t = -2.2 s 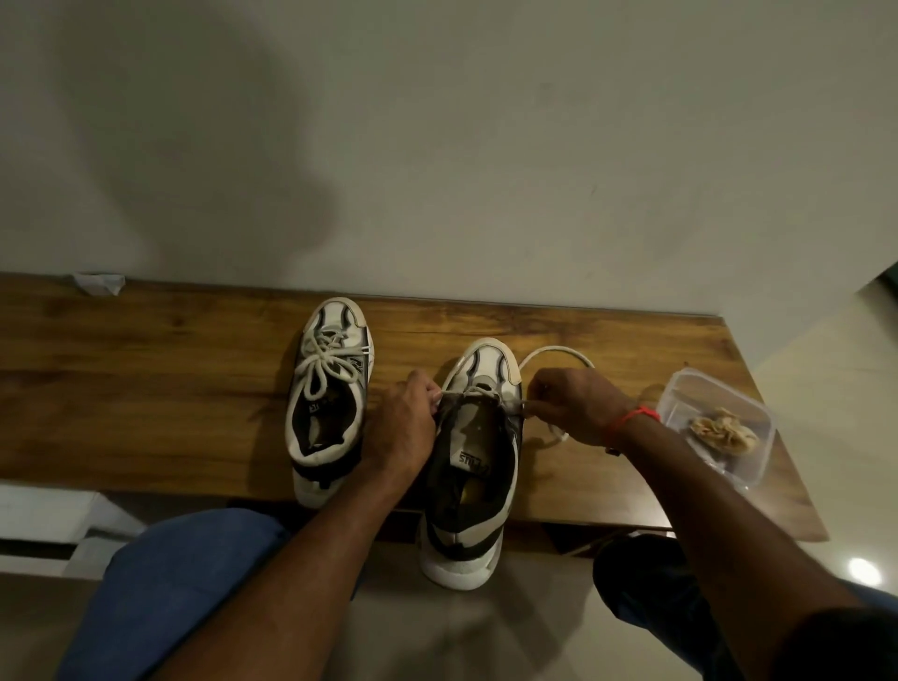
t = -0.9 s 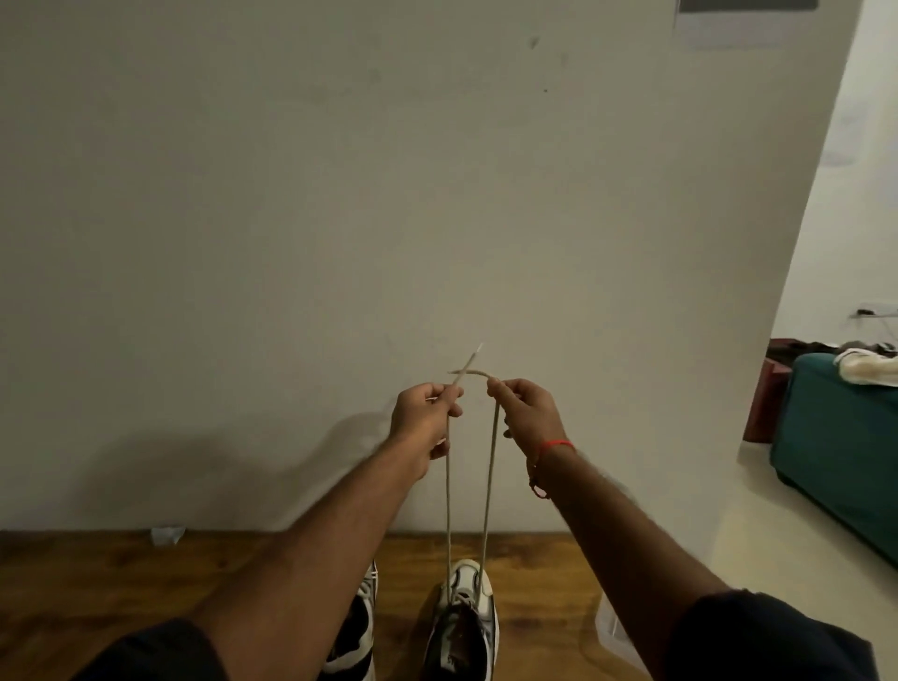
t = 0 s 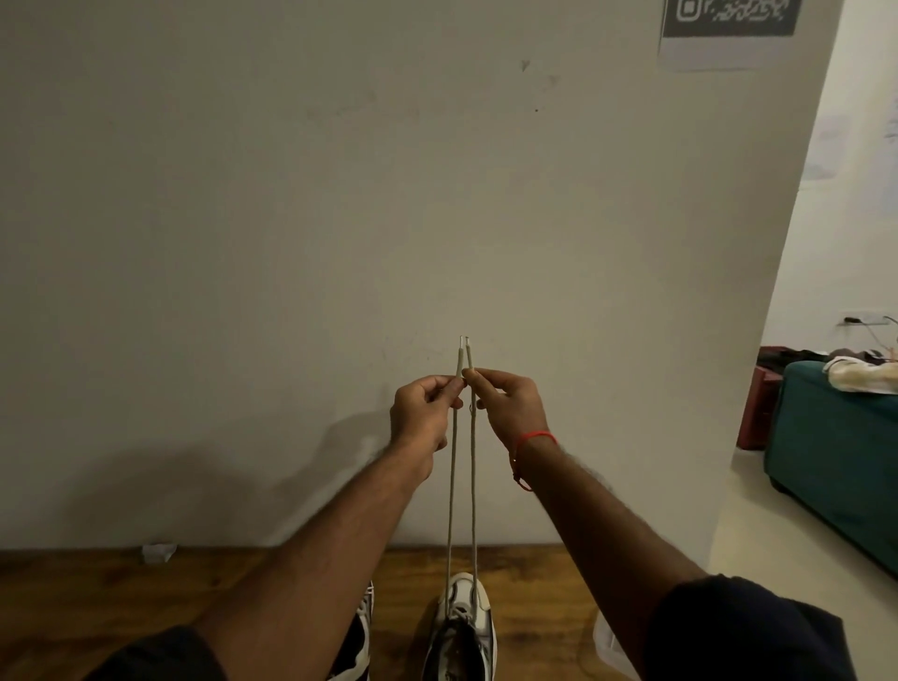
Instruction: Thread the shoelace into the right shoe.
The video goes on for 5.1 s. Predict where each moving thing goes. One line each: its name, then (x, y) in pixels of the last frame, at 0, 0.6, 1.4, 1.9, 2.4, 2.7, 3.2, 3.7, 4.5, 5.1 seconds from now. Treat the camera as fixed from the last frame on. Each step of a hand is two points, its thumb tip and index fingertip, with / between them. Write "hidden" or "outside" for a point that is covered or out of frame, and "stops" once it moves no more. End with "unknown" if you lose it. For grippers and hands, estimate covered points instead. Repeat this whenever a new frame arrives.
white shoelace: (473, 491) (460, 610) (451, 608) (453, 617) (453, 617) (453, 618) (450, 617) (449, 621) (435, 630) (432, 624)
white and black sneaker: (462, 647) (462, 647) (449, 644) (453, 657) (453, 660) (452, 662) (453, 665) (456, 671) (460, 674) (461, 677)
left hand: (456, 376)/(457, 380) (404, 509)/(412, 520) (441, 606)/(443, 625) (433, 611)/(435, 634) (438, 610)/(442, 625) (444, 611)/(444, 623) (435, 617)/(444, 623) (439, 627)/(442, 625) (430, 603)/(430, 617) (439, 624)/(437, 635)
right hand: (471, 370)/(467, 369) (506, 500)/(502, 503) (462, 608)/(463, 612) (452, 630)/(455, 630) (451, 621)/(454, 625) (450, 625)/(456, 626) (448, 622)/(450, 627) (449, 628)/(449, 629) (438, 639)/(443, 620) (441, 642)/(443, 620)

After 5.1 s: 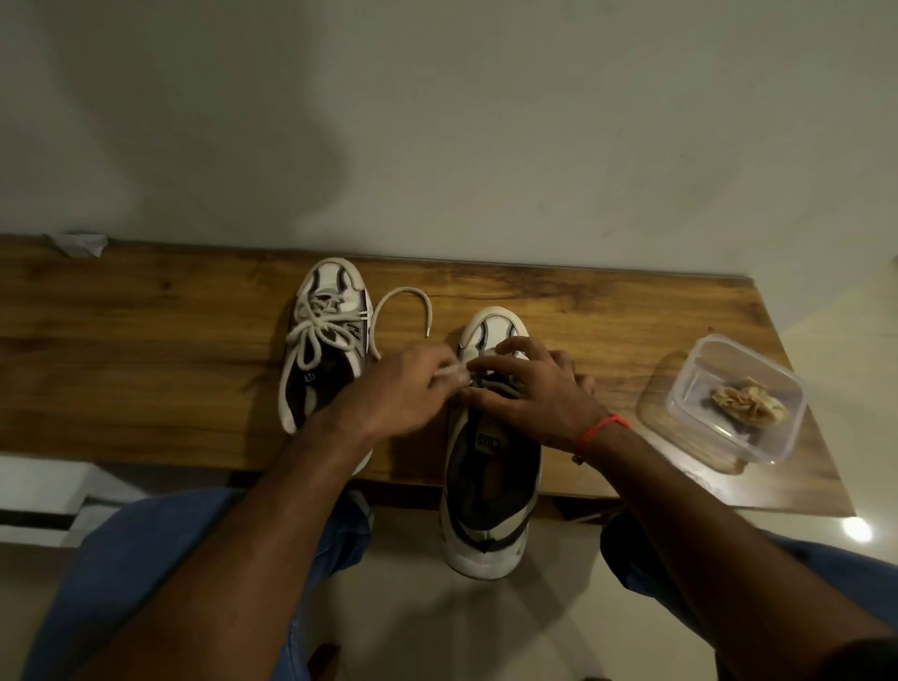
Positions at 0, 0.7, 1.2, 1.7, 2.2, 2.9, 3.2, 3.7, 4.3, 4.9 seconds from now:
white shoelace: (452, 371) (443, 373) (453, 359) (461, 354) (474, 348) (481, 351) (484, 352) (466, 353) (474, 347) (468, 345)
white and black sneaker: (491, 444) (490, 443) (489, 442) (491, 442) (491, 442) (491, 442) (491, 442) (490, 440) (482, 422) (471, 423)
left hand: (462, 372)/(458, 384) (413, 326)/(409, 346) (441, 349)/(436, 340) (435, 292)/(437, 290) (470, 321)/(479, 313) (444, 302)/(454, 291) (445, 281)/(430, 280) (417, 274)/(421, 260) (492, 363)/(483, 359) (478, 357)/(470, 354)
right hand: (465, 396)/(468, 364) (468, 391)/(472, 355) (496, 355)/(481, 353) (514, 340)/(515, 324) (505, 325)/(501, 311) (545, 308)/(537, 318) (527, 328)/(527, 335) (506, 354)/(525, 339) (519, 358)/(508, 360) (515, 366)/(503, 365)

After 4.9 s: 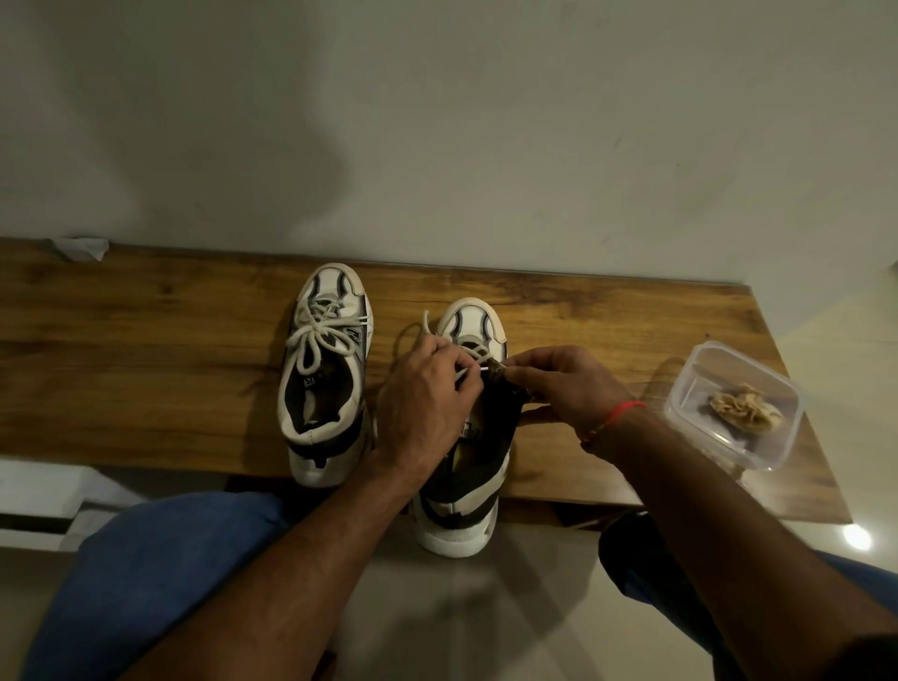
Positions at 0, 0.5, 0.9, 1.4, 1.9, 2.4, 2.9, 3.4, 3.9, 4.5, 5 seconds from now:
white and black sneaker: (469, 428) (467, 429) (463, 427) (459, 428) (467, 427) (468, 425) (466, 424) (465, 425) (466, 426) (484, 412) (481, 410)
left hand: (476, 363)/(468, 360) (476, 364)/(469, 359) (468, 359)/(469, 354) (458, 370)/(467, 356) (471, 359)/(468, 359) (478, 360)/(471, 361) (473, 361)/(466, 354) (474, 367)/(471, 357) (474, 373)/(452, 338) (469, 368)/(432, 318) (460, 377)/(425, 326)
right hand: (512, 372)/(501, 371) (508, 372)/(496, 372) (501, 374)/(494, 369) (490, 391)/(500, 367) (507, 368)/(492, 362) (509, 362)/(498, 368) (503, 360)/(492, 362) (498, 368)/(490, 370) (569, 322)/(559, 327) (569, 334)/(560, 337) (537, 357)/(522, 350)

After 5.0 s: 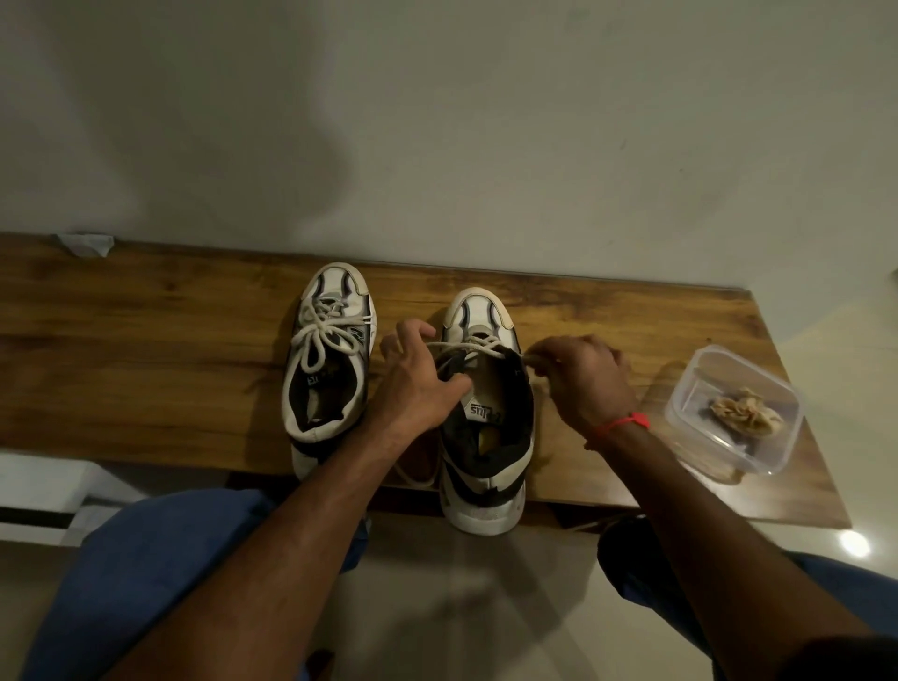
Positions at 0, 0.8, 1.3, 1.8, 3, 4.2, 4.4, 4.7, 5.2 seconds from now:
white shoelace: (477, 345) (472, 345) (490, 347) (477, 346) (480, 348) (665, 250) (668, 250) (646, 244) (493, 389)
left hand: (463, 378)/(429, 326) (461, 381)/(433, 322) (461, 382)/(439, 321) (449, 356)/(448, 360) (439, 305)/(438, 284) unknown
right hand: (540, 359)/(525, 352) (518, 364)/(510, 357) (561, 366)/(548, 356) (516, 351)/(511, 331) (538, 320)/(534, 317) unknown

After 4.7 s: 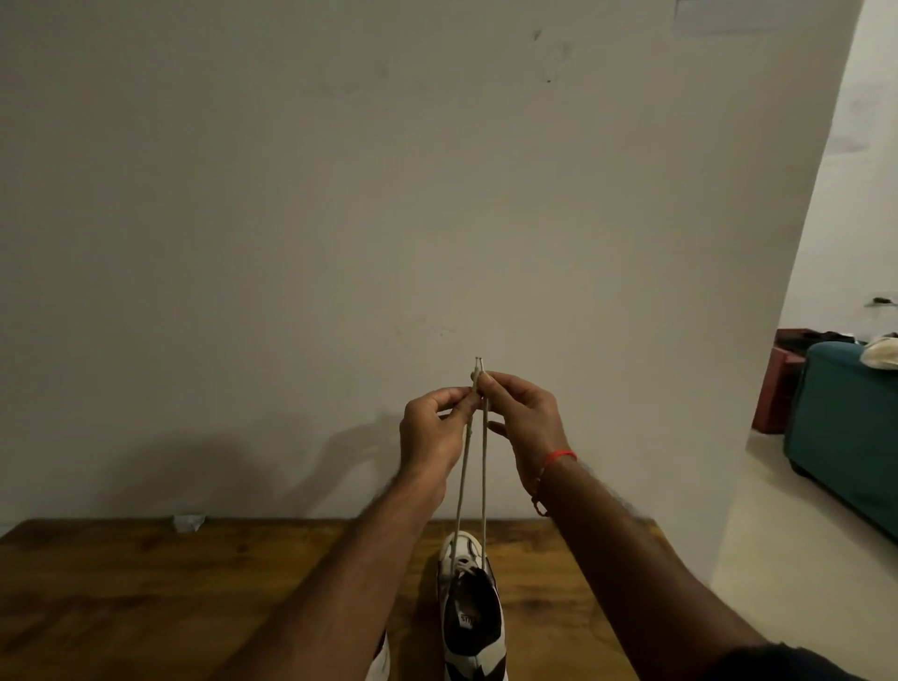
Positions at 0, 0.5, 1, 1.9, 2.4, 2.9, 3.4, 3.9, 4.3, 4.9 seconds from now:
white shoelace: (483, 480) (464, 563) (461, 557) (472, 584) (467, 594) (467, 593) (457, 595) (462, 595) (440, 588) (453, 606)
white and black sneaker: (471, 614) (471, 614) (471, 614) (468, 650) (481, 648) (484, 643) (485, 644) (489, 646) (480, 647) (480, 649)
left hand: (476, 388)/(472, 386) (429, 476)/(429, 484) (445, 543)/(412, 510) (450, 594)/(457, 594) (457, 602)/(460, 600) (458, 592)/(465, 599) (443, 581)/(450, 590) (460, 594)/(456, 603) (388, 519)/(401, 527) (455, 592)/(453, 599)
right hand: (484, 379)/(475, 376) (511, 462)/(504, 458) (491, 550)/(486, 554) (478, 583)/(472, 583) (471, 598)/(469, 596) (470, 603)/(474, 598) (459, 603)/(467, 594) (464, 599)/(471, 587) (465, 608)/(466, 591) (485, 572)/(473, 575)

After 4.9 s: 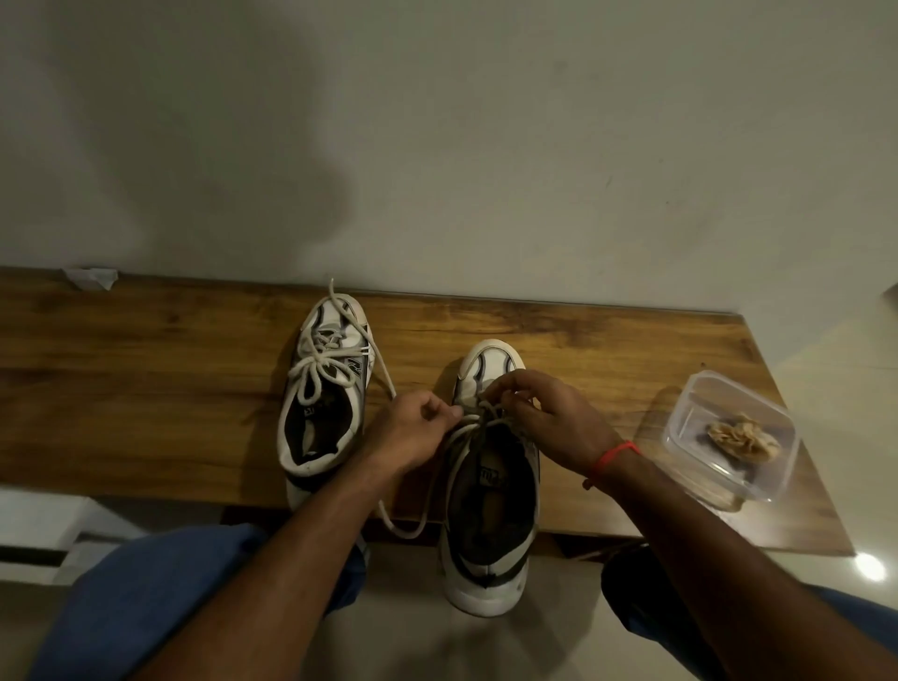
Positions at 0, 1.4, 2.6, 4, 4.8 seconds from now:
white shoelace: (456, 425) (454, 387) (462, 385) (461, 386) (470, 383)
white and black sneaker: (490, 477) (491, 476) (469, 459) (462, 454) (459, 455)
left hand: (459, 405)/(456, 413) (360, 302)/(371, 291) (482, 401)/(474, 392) (475, 393)/(468, 385) (471, 408)/(478, 392)
right hand: (509, 391)/(489, 391) (537, 380)/(520, 366) (505, 413)/(495, 405) (495, 409)/(492, 397) (498, 406)/(494, 404)

